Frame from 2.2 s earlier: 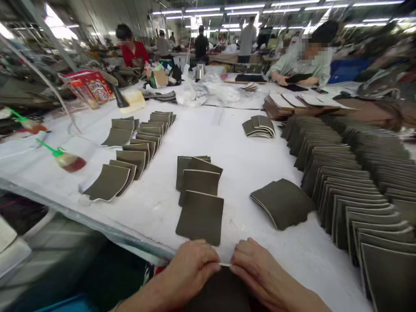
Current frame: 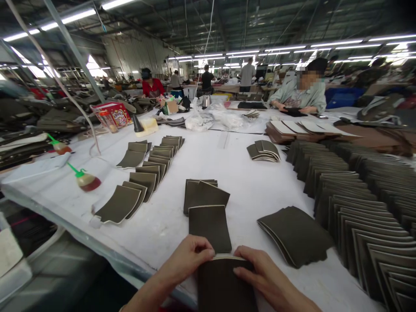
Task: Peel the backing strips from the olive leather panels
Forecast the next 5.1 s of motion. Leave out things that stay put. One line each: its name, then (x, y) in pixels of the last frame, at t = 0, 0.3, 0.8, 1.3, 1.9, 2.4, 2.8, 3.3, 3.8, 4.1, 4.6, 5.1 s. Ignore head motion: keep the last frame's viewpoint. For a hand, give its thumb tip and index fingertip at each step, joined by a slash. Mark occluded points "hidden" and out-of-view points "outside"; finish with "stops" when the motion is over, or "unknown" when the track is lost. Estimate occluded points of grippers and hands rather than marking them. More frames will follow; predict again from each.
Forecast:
olive leather panel: (225, 286) (221, 298) (216, 308) (215, 309) (210, 303) (209, 311) outside outside outside outside outside outside
left hand: (215, 257)/(215, 262) (217, 268)/(217, 277) (222, 272)/(212, 279) (216, 277)/(215, 288) (218, 288)/(215, 295) (216, 280)/(218, 284) (213, 299)/(209, 303) (212, 297)/(210, 311) (221, 296)/(224, 311) (220, 296)/(221, 311) (223, 299)/(223, 308) (235, 304)/outside
right hand: (235, 269)/(236, 273) (234, 275)/(232, 277) (225, 284)/(219, 277) (223, 289)/(224, 287) (215, 283)/(223, 285) (232, 300)/outside (228, 295)/(222, 301) (227, 289)/(227, 301) (232, 292)/(228, 295) (230, 295)/(227, 307) (248, 295)/outside (241, 300)/outside

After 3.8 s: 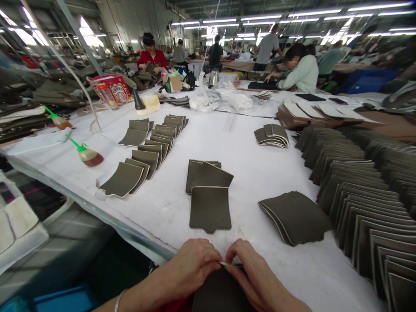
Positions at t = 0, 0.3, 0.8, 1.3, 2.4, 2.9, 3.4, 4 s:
olive leather panel: (220, 291) (219, 292) (224, 291) (229, 293) (228, 267) (246, 251) (296, 209) (293, 215)
olive leather panel: (211, 208) (211, 208) (211, 208) (211, 208) (211, 208) (211, 208) (211, 215) (217, 255)
left hand: (221, 263)/(223, 276) (220, 264)/(220, 275) (222, 266)/(222, 273) (233, 271)/(227, 277) (229, 261)/(221, 264) (225, 235)/(224, 240) (200, 201)/(201, 196) (212, 237)/(211, 241)
right hand: (231, 262)/(227, 264) (229, 264)/(225, 272) (247, 265)/(252, 281) (240, 269)/(241, 278) (236, 261)/(241, 269) unknown

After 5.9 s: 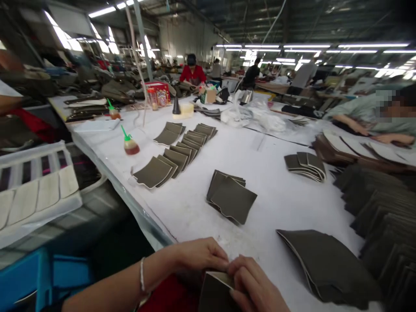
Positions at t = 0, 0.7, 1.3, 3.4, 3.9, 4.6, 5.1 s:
olive leather panel: (218, 294) (222, 304) outside (356, 264) (355, 275) stops
olive leather panel: (233, 199) (233, 199) (233, 199) (247, 201) (245, 229) (240, 301) (234, 296)
left hand: (237, 267)/(229, 280) (219, 285)/(210, 293) (230, 286)/(228, 304) (235, 199)/(233, 191) unknown
right hand: (238, 290)/(243, 301) (234, 282)/(234, 292) (236, 293)/(232, 290) (335, 255)/(331, 241) (284, 233)/(282, 228) (254, 286)/(248, 274) (242, 277)/(242, 277)

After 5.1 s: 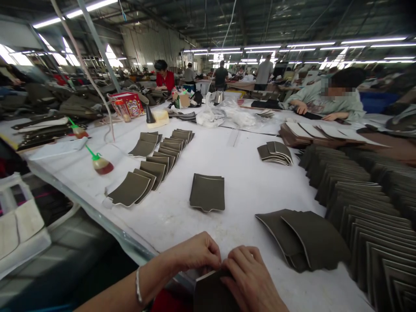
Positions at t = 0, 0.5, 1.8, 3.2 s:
olive leather panel: (216, 293) (216, 302) outside outside
left hand: (221, 267)/(217, 269) (217, 274)/(215, 276) (209, 297)/(210, 310) (226, 301)/(228, 303)
right hand: (224, 272)/(223, 272) (226, 277)/(225, 279) (229, 292)/(227, 302) (247, 301)/outside

